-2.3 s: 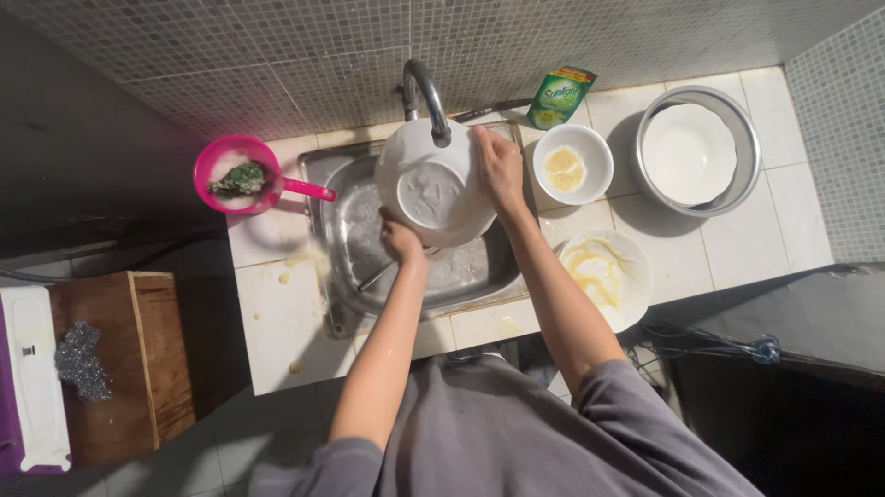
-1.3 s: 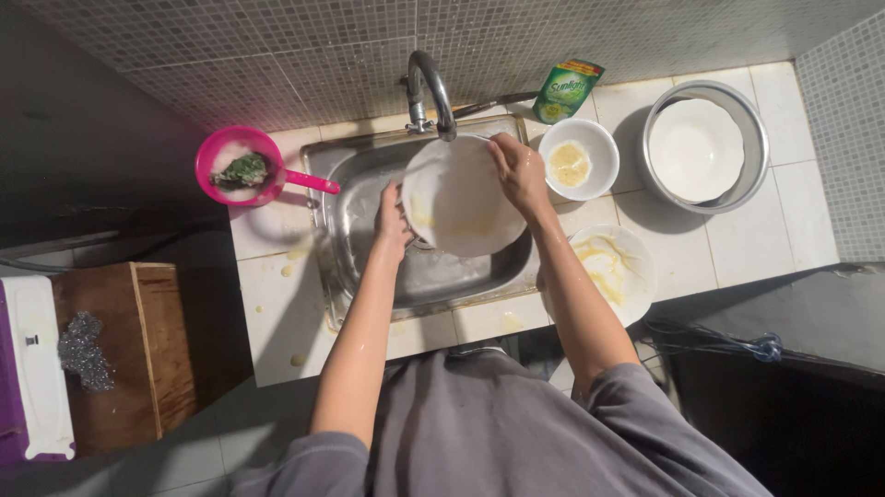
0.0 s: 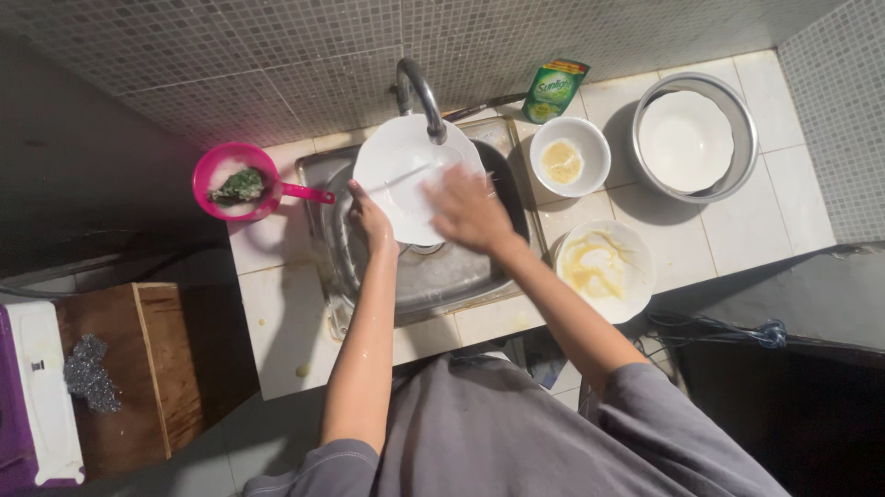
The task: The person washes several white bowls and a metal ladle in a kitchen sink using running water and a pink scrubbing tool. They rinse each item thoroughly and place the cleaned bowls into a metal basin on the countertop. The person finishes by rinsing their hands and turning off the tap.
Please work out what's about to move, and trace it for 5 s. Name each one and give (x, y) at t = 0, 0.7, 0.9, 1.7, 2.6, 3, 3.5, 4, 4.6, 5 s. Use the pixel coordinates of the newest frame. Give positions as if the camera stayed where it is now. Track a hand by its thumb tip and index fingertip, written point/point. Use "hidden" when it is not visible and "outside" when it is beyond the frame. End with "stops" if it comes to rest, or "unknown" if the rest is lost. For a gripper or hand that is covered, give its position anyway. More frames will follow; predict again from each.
white scalloped bowl: (418, 179) (434, 170) (448, 178) (430, 187) (450, 192) (463, 183) (650, 181) (689, 145) stops
white scalloped bowl: (606, 271) (606, 271) (606, 271) (606, 271) (606, 271) (606, 271) (606, 271) (609, 278) (480, 196) (422, 196)
left hand: (352, 181)/(376, 192) (359, 144)/(392, 133) (386, 164)/(388, 156) (361, 195)/(381, 192) (390, 180)/(404, 175) (400, 186)/(418, 183) (578, 241)/(566, 231) (580, 260)/(571, 242) (439, 190)/(437, 188) (441, 185)/(427, 150)
right hand: (438, 219)/(428, 182) (455, 218)/(446, 205) (490, 200)/(482, 190) (415, 242)/(403, 208) (429, 183)/(440, 140) (515, 200)/(538, 170) (683, 219)/(691, 215) (687, 217)/(690, 216) (490, 242)/(479, 226) (457, 171)/(444, 168)

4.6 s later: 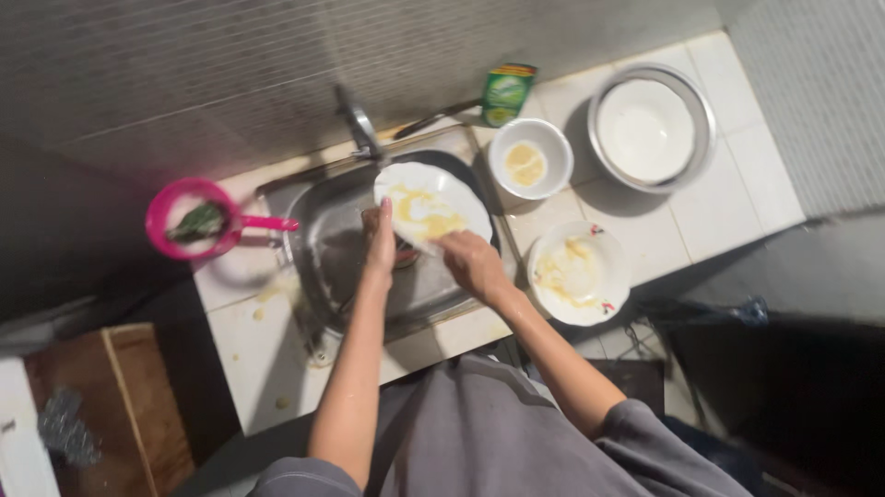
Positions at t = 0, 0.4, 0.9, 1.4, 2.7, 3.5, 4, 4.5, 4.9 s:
white scalloped bowl: (433, 208) (373, 215) (375, 218) (358, 192) (380, 222) (376, 203) (379, 207) (401, 214) (398, 217)
left hand: (393, 206)/(393, 204) (391, 202)/(372, 170) (334, 188)/(341, 199) (302, 201)/(313, 195) (338, 228)/(332, 216) (316, 217)/(343, 210) (313, 214)/(345, 206) (330, 191)/(375, 190) (345, 200)/(350, 202)
right hand: (446, 253)/(433, 239) (406, 186)/(394, 185) (360, 174)/(354, 149) (339, 241)/(324, 207) (408, 171)/(401, 176) (394, 244)/(380, 210) (423, 223)/(417, 184) (411, 267)/(384, 243) (433, 160)/(430, 170)

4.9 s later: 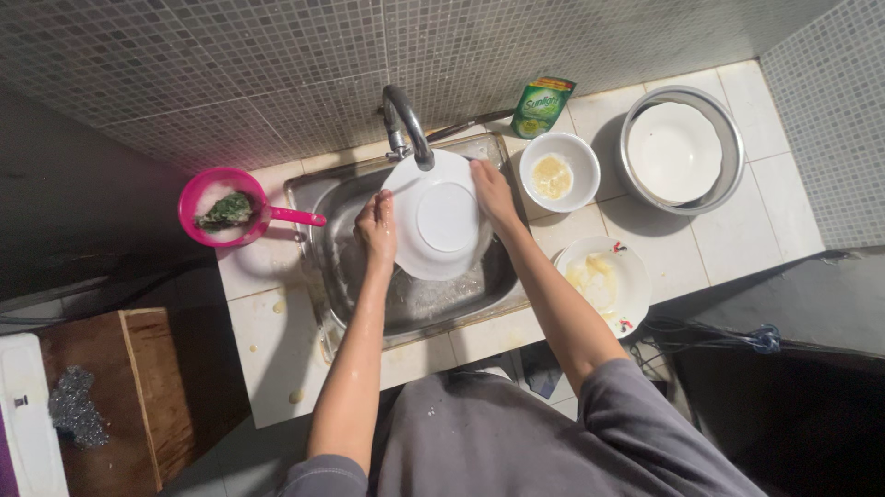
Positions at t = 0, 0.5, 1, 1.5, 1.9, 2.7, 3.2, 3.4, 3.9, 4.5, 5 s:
white scalloped bowl: (437, 214) (422, 192) (436, 209) (417, 207) (431, 198) (541, 188) (666, 170) (675, 149) stops
white bowl with rooster pattern: (603, 287) (603, 287) (603, 287) (603, 287) (603, 287) (603, 287) (603, 287) (598, 293) (578, 273) (439, 202) (426, 203)
left hand: (388, 193)/(390, 196) (353, 190)/(363, 188) (410, 186)/(425, 186) (358, 206)/(370, 201) (369, 207)/(388, 206) (470, 207)/(478, 205) (580, 281)/(567, 257) (574, 274)/(563, 256) (542, 266)/(539, 259) (383, 214)/(389, 207) (360, 212)/(375, 206)
right hand: (475, 162)/(469, 171) (425, 237)/(423, 203) (493, 244)/(482, 228) (466, 182)/(457, 182) (443, 175)/(461, 128) (596, 224)/(609, 208) (674, 212)/(668, 217) (664, 232)/(666, 230) (599, 276)/(597, 266) (407, 222)/(405, 183) (390, 240)/(373, 203)

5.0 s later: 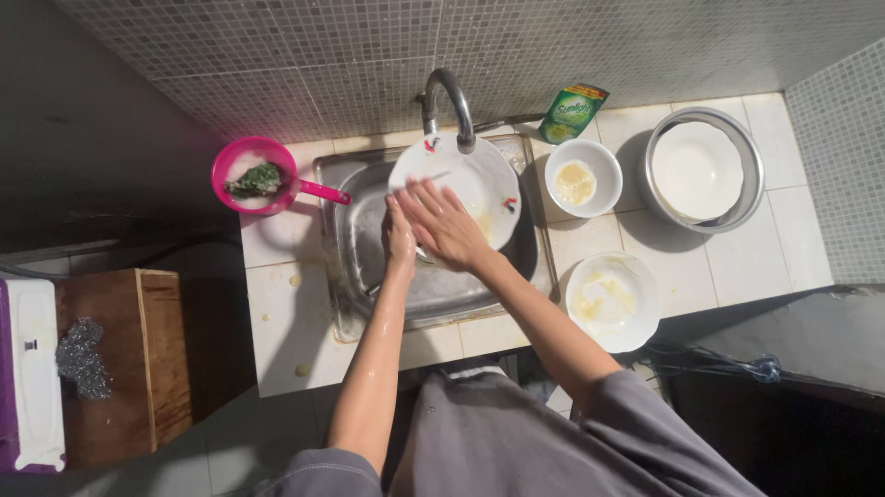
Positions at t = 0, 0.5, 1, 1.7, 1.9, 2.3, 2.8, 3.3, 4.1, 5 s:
white bowl with rooster pattern: (455, 196) (469, 195) (463, 207) (446, 198) (453, 200) (437, 182) (456, 204) (460, 212) (459, 198) (464, 210)
left hand: (390, 198)/(404, 195) (408, 191)/(417, 189) (505, 231)/(494, 193) (413, 164)/(414, 184) (428, 173)/(430, 184) (368, 203)/(388, 190) (389, 222)/(412, 223) (412, 200)/(428, 192) (389, 192)/(415, 189) (390, 184)/(422, 190)
right hand: (417, 228)/(406, 190) (431, 261)/(425, 218) (503, 200)/(492, 198) (443, 151)/(446, 130) (451, 132)/(457, 121) (457, 230)/(471, 197) (468, 132)/(481, 164) (504, 232)/(522, 200) (455, 196)/(472, 152) (457, 277)/(444, 236)

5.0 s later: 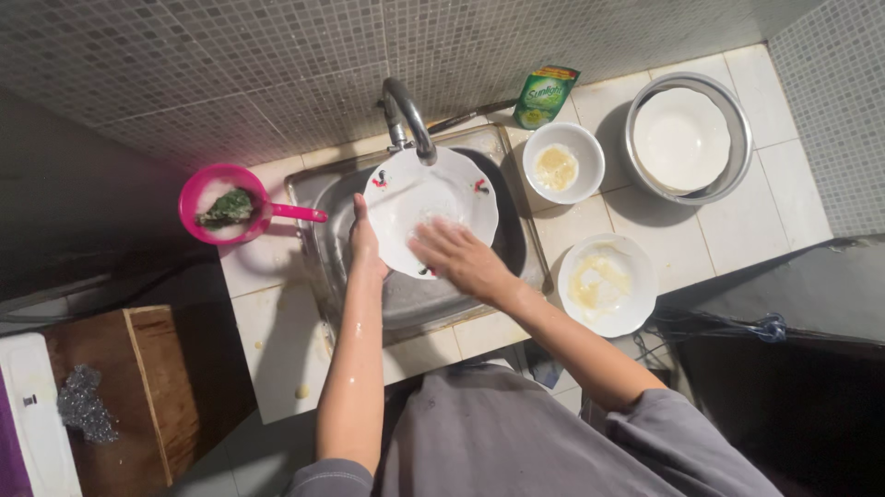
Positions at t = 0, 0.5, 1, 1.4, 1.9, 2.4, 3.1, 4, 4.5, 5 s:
white bowl with rooster pattern: (431, 211) (424, 202) (412, 191) (451, 198) (535, 219) (659, 172) (677, 137) stops
white scalloped bowl: (607, 284) (607, 284) (607, 284) (607, 284) (607, 284) (607, 284) (572, 264) (408, 201) (411, 211) (402, 210)
left hand: (354, 195)/(390, 195) (370, 201)/(382, 216) (339, 203)/(364, 191) (409, 205)/(432, 212) (479, 189)/(505, 191) (581, 280)/(562, 257) (522, 268)/(515, 259) (349, 205)/(362, 204) (456, 206)/(455, 171) (367, 178)/(372, 200)
right hand: (436, 279)/(416, 241) (460, 152)/(455, 153) (431, 239)/(428, 204) (487, 199)/(481, 170) (611, 242)/(604, 220) (677, 206)/(686, 204) (617, 289)/(630, 270) (395, 276)/(379, 234) (453, 187)/(440, 188) (395, 125)/(399, 136)

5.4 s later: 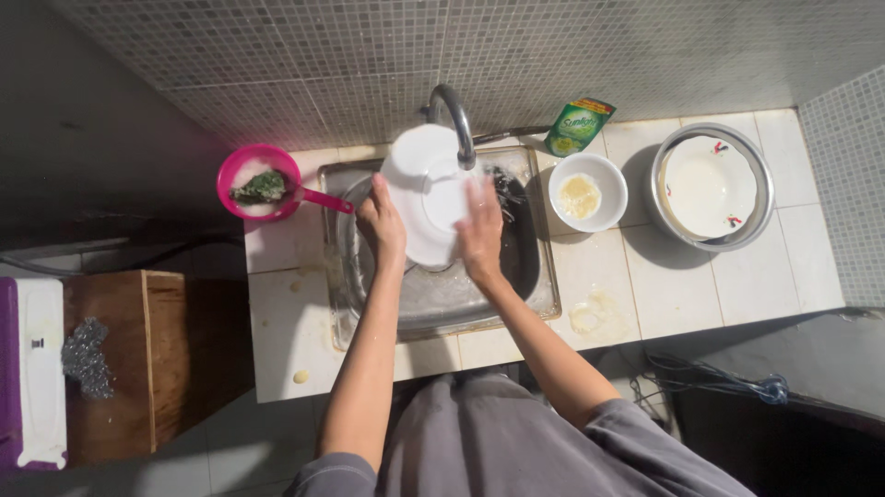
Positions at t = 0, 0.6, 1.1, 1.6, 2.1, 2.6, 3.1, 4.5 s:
white scalloped bowl: (429, 195) (479, 210) (463, 213) (467, 214) (475, 199) (463, 217) (474, 214) (465, 219)
left hand: (376, 178)/(391, 210) (434, 184)/(436, 205) (392, 211)/(404, 213) (434, 189)/(445, 188) (404, 206)/(432, 196) (391, 205)/(419, 204) (401, 198)/(432, 204) (421, 202)/(424, 205)
right hand: (460, 216)/(470, 181) (518, 156)/(523, 158) (520, 198)/(528, 174) (500, 270)/(488, 261) (483, 171)/(515, 130) (479, 209)/(490, 165) (474, 206)/(492, 159) (478, 154)/(479, 149)

